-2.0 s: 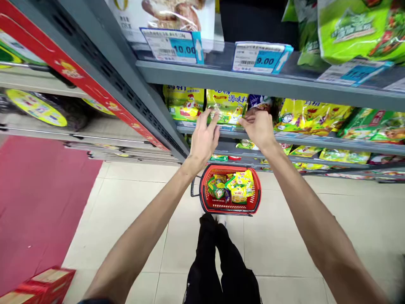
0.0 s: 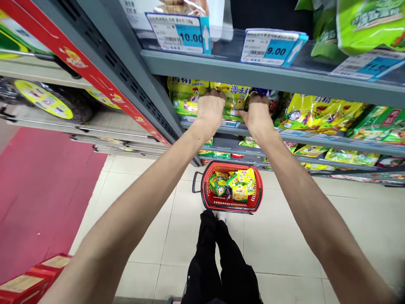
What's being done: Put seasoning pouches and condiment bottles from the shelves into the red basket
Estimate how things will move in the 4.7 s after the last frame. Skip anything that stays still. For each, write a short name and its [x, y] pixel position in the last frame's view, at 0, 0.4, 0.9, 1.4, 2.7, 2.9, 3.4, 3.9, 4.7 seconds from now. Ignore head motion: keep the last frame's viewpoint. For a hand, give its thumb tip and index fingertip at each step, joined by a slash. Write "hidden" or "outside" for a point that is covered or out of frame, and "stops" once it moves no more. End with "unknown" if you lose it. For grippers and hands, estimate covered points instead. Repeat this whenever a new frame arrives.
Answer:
yellow chicken bouillon pouch with green bottom stripe: [240, 192] [240, 192] [237, 189] [231, 193] hidden hidden hidden hidden hidden
left hand: [228, 105]/[223, 101] [225, 123]/[220, 129] [198, 270]/[199, 276] [198, 242]/[199, 248] unknown
right hand: [233, 102]/[240, 99] [259, 124]/[257, 116] [238, 200]/[239, 194] [232, 197]/[232, 195] unknown

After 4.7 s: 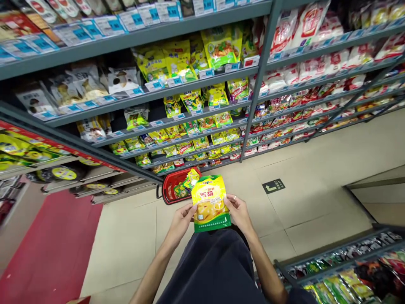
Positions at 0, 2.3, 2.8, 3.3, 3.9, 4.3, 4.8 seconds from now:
yellow chicken bouillon pouch with green bottom stripe: [210, 203] [239, 154] [231, 161] [175, 185] [139, 201] [134, 200] [110, 198]
right hand: [225, 199]/[222, 197] [243, 150]/[239, 152] [233, 157]/[231, 159] [176, 181]/[182, 180] [143, 190]/[156, 193] [152, 184]/[155, 190] unknown

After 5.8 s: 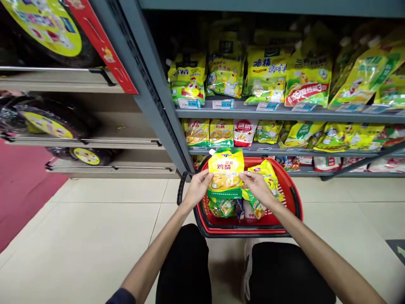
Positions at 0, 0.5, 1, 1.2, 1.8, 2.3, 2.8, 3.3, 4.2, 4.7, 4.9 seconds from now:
yellow chicken bouillon pouch with green bottom stripe: [226, 173] [223, 147] [222, 133] [222, 133] [222, 131] [222, 132] [219, 131] [221, 131] stops
left hand: [215, 173]/[218, 167] [211, 146]/[212, 139] [214, 139]/[212, 131] [216, 140]/[214, 134] [217, 144]/[215, 137] [218, 140]/[215, 139] [215, 143]/[215, 140] [215, 145]/[216, 145] [216, 148]/[216, 148] [214, 137]/[212, 130] [215, 139]/[213, 131]
right hand: [238, 175]/[236, 176] [234, 151]/[233, 149] [230, 133]/[232, 130] [228, 144]/[230, 132] [227, 147]/[232, 139] [227, 145]/[230, 139] [229, 138]/[231, 137] [232, 138]/[230, 138] [229, 147]/[228, 149] [231, 135]/[230, 135] [230, 134]/[232, 135]

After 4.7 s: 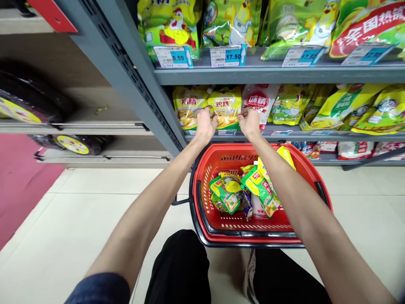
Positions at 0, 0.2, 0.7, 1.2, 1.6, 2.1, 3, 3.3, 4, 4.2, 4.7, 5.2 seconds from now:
yellow spouted seasoning pouch with blue lettering: hidden hidden hidden [226, 185] [210, 222] outside [354, 243] [359, 184] [345, 169] [368, 166] [385, 156] outside
left hand: [216, 117]/[214, 107] [218, 120]/[215, 108] [174, 209]/[177, 206] [188, 217]/[198, 213] [196, 259]/[210, 215] unknown
right hand: [238, 114]/[238, 115] [238, 113]/[239, 114] [241, 187]/[240, 181] [232, 187]/[228, 184] outside/[274, 284] outside outside/[370, 245] [398, 238]/[368, 183] [343, 185]/[330, 174] [328, 197]/[324, 181] [346, 202]/[329, 187] [342, 202]/[324, 187]

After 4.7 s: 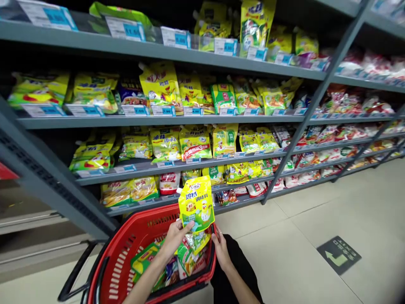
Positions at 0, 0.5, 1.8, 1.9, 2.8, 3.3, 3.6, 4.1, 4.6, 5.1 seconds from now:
yellow spouted seasoning pouch with blue lettering: [196, 204] [196, 199] [178, 195] [178, 196] [174, 195] [173, 196] [178, 199] [219, 223] [198, 206] [186, 199]
left hand: [196, 224]/[197, 220] [193, 217]/[197, 214] [175, 214]/[182, 212] [175, 214]/[182, 211] [173, 215]/[177, 212] [172, 216]/[177, 213] [176, 219]/[181, 216] [206, 244]/[208, 242] [193, 224]/[197, 221] [184, 219]/[189, 217]

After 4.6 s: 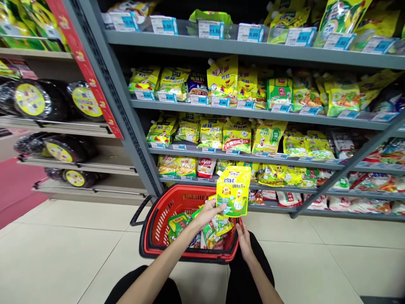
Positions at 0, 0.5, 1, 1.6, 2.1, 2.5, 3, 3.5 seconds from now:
yellow spouted seasoning pouch with blue lettering: [233, 192] [224, 183] [225, 186] [226, 188] [225, 187] [227, 184] [227, 187] [313, 166]
left hand: [228, 205]/[229, 205] [220, 199]/[223, 199] [222, 202]/[224, 200] [225, 208]/[223, 200] [225, 208]/[223, 197] [222, 199]/[224, 198] [221, 201]/[223, 200] [304, 168]/[285, 183]
right hand: [238, 223]/[240, 216] [238, 224]/[240, 216] [239, 224]/[239, 216] [240, 226]/[240, 216] [240, 226]/[240, 217] [240, 224]/[241, 217] [246, 213]/[247, 207] [353, 147]/[326, 161]

